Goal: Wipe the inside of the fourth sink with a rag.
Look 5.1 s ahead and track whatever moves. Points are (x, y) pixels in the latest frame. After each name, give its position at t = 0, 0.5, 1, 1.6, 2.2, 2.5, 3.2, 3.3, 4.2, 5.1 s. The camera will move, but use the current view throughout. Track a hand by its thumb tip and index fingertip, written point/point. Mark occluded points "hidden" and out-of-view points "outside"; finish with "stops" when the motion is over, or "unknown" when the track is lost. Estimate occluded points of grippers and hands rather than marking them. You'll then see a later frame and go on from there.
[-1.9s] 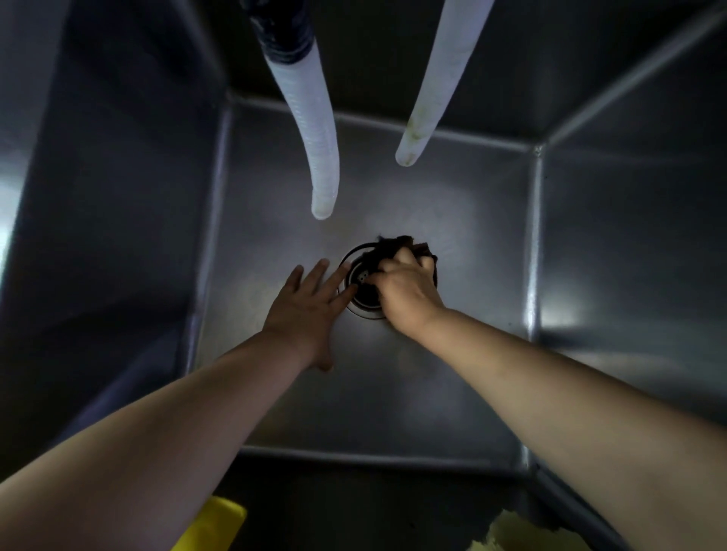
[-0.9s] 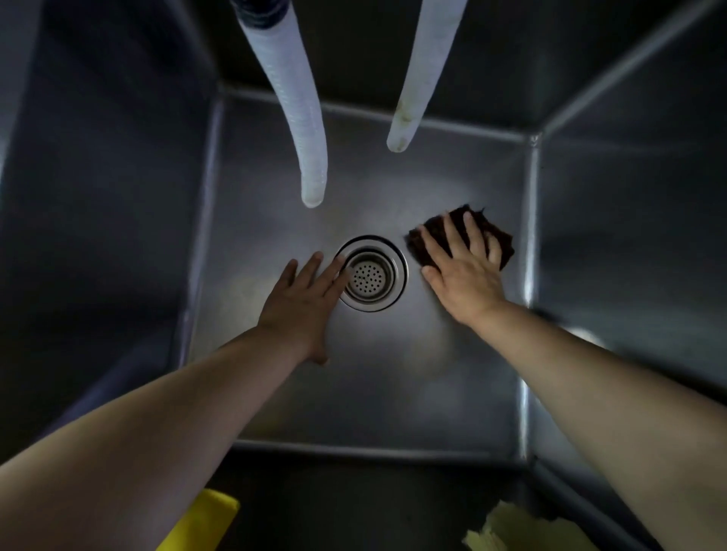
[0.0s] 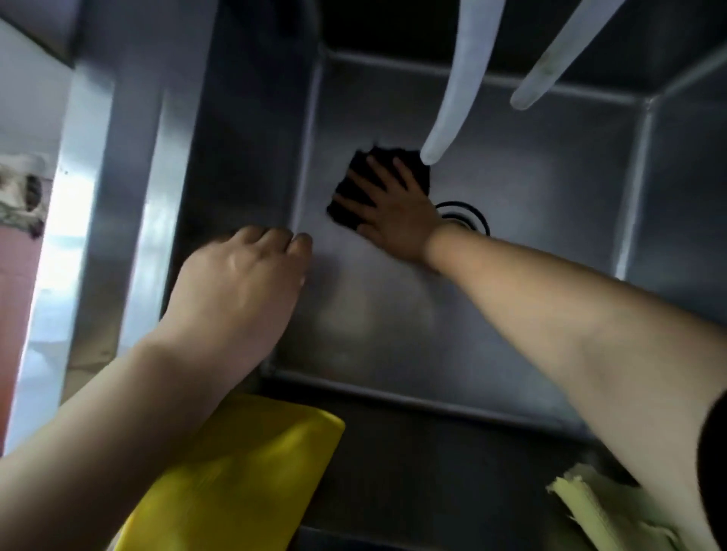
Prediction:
dark brown rag: (378, 184) (368, 343) (320, 289) (387, 107) (557, 259) (414, 322) (507, 184) (491, 203) (532, 253) (429, 89)
left hand: (284, 271)/(285, 253) (253, 284)/(265, 273) (255, 284)/(265, 279) (260, 275)/(272, 271) (293, 208)/(291, 206) (267, 161)/(257, 162) (257, 157)/(251, 156) (260, 159)/(251, 160) (280, 154)/(269, 144) (281, 148)/(274, 143)
right hand: (355, 218)/(341, 196) (367, 384)/(335, 368) (308, 333)/(288, 319) (365, 143)/(367, 86) (520, 297)/(529, 251) (411, 365)/(383, 323) (470, 205)/(487, 163) (455, 219)/(471, 175) (501, 288)/(498, 239) (418, 126)/(418, 87)

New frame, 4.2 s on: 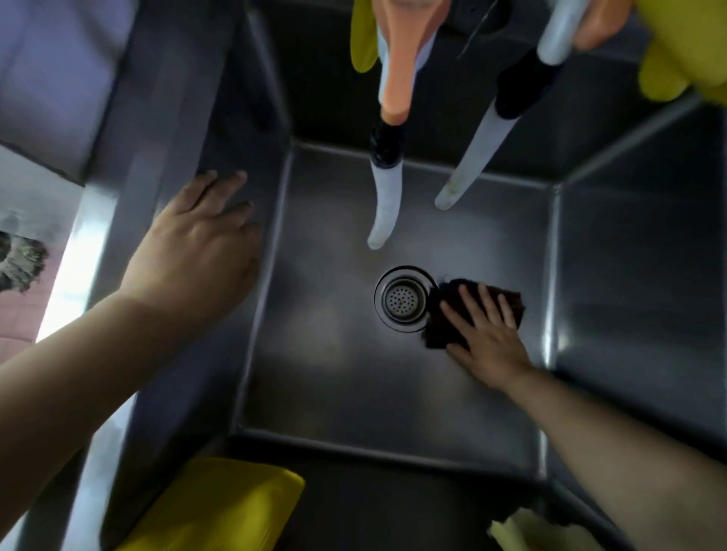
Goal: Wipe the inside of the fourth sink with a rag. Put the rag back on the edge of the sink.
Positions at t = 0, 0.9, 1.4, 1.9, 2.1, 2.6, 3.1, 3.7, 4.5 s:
dark brown rag: (471, 312) (377, 176) (516, 268) (427, 413) (446, 421) (516, 390) hidden hidden hidden
left hand: (249, 249)/(240, 238) (250, 242)/(245, 236) (347, 322)/(335, 319) (326, 362)/(312, 349) (320, 366)/(318, 349) (356, 461)/(346, 412) outside unknown
right hand: (448, 344)/(444, 300) (372, 207)/(371, 174) (485, 291)/(499, 253) (437, 460)/(402, 423) (479, 457)/(431, 438) (515, 394)/(530, 331) outside unknown

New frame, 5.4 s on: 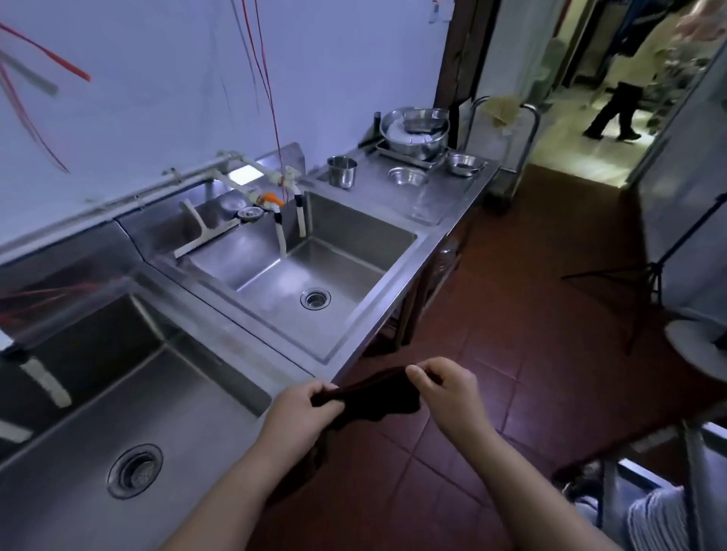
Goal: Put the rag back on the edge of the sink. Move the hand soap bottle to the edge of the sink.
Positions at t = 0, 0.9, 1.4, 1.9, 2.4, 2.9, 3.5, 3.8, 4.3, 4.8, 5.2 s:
dark brown rag: (370, 396) (423, 216) (429, 205) (411, 215) (407, 219) stops
left hand: (342, 407)/(346, 407) (404, 228)/(408, 223) (417, 213)/(420, 207) (397, 218)/(382, 217) (379, 221)/(372, 225) (351, 283)/(343, 292) outside outside unknown
right hand: (406, 369)/(411, 380) (441, 204)/(443, 210) (436, 192)/(439, 197) (410, 199)/(407, 201) (399, 210)/(398, 206) (358, 243)/(363, 243) (281, 444)/(273, 444) outside outside unknown

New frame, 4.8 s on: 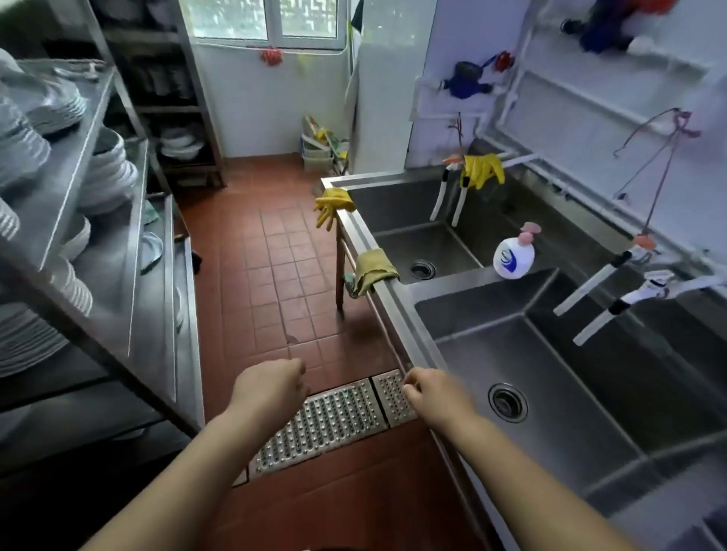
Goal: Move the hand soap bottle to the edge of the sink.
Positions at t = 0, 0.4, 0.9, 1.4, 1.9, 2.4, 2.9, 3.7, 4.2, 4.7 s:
yellow rag: (373, 270) (373, 270) (378, 268) (377, 280) (447, 226) (446, 247) (497, 304) outside outside hidden
white hand soap bottle with pink pump: (515, 255) (515, 255) (515, 255) (515, 255) (510, 250) (509, 253) (536, 344) outside hidden hidden
left hand: (307, 374)/(304, 363) (353, 285)/(352, 279) (378, 247)/(378, 244) (380, 239)/(380, 242) (441, 198)/(441, 195) (452, 212)/(454, 211) (510, 270)/(512, 271) outside unknown
right hand: (403, 382)/(402, 383) (418, 309)/(415, 314) (435, 276)/(432, 282) (468, 258)/(465, 264) (524, 208)/(535, 214) (520, 219)/(523, 225) (559, 306)/(565, 314) unknown

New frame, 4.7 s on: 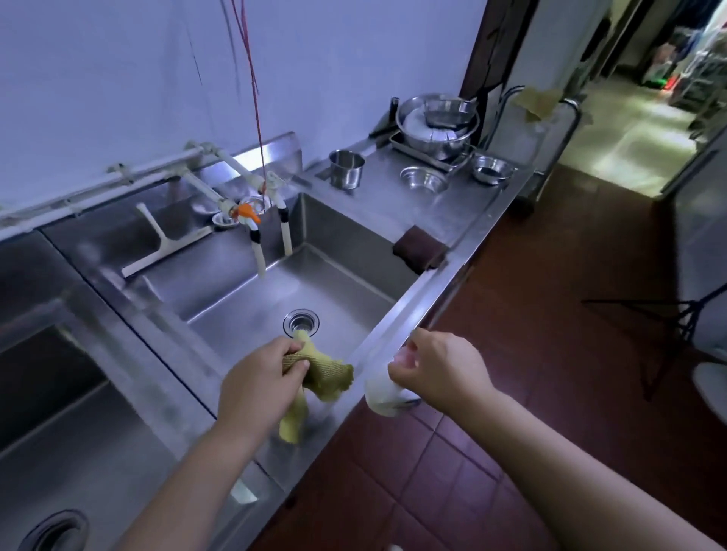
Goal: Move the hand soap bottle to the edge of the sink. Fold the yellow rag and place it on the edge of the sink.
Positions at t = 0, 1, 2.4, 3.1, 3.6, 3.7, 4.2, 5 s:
yellow rag: (316, 376) (310, 245) (317, 216) (331, 274) (321, 280) (314, 278) (303, 285) (291, 373)
white hand soap bottle with pink pump: (392, 386) (358, 227) (281, 171) stops
left hand: (302, 355)/(301, 341) (303, 238)/(299, 238) (312, 219)/(309, 215) (314, 267)/(306, 260) (353, 294)/(325, 304) (354, 286)/(312, 296) (288, 286)/(294, 275) (261, 369)/(257, 377)
right hand: (400, 358)/(415, 357) (354, 188)/(362, 187) (294, 140)/(291, 141) (316, 238)/(327, 241) (293, 235)/(311, 242) (290, 224)/(307, 231) (282, 244)/(276, 238) (260, 305)/(258, 309)

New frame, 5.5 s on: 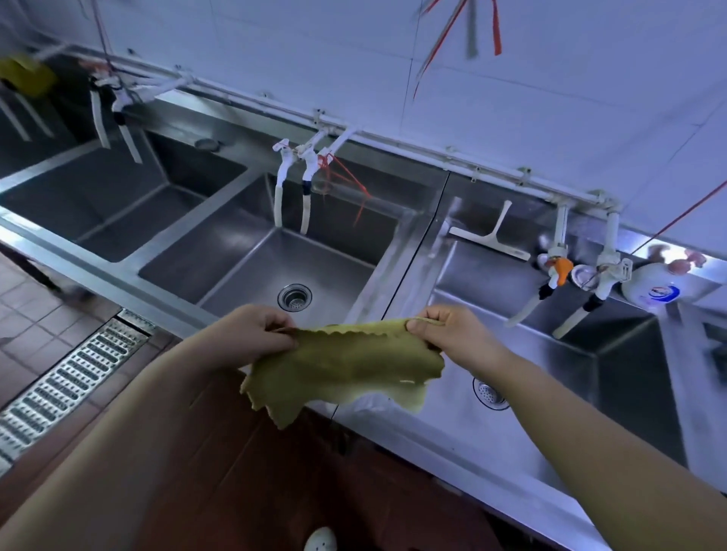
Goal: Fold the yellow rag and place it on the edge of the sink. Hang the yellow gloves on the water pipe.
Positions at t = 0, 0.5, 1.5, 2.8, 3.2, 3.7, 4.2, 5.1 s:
yellow rag: (343, 366) (328, 352) (329, 377) (441, 325) (568, 356) outside outside (722, 376)
left hand: (294, 343)/(296, 348) (285, 323)/(297, 320) (283, 367)/(286, 345) (426, 318)/(430, 317) (528, 321)/(524, 332) (687, 413)/(691, 409) (687, 382)/(681, 375) (461, 359)/(455, 357)
right hand: (407, 323)/(420, 341) (389, 319)/(396, 337) (381, 360)/(384, 350) (472, 353)/(455, 331) (564, 377)/(562, 379) outside outside (556, 363)/(549, 361)

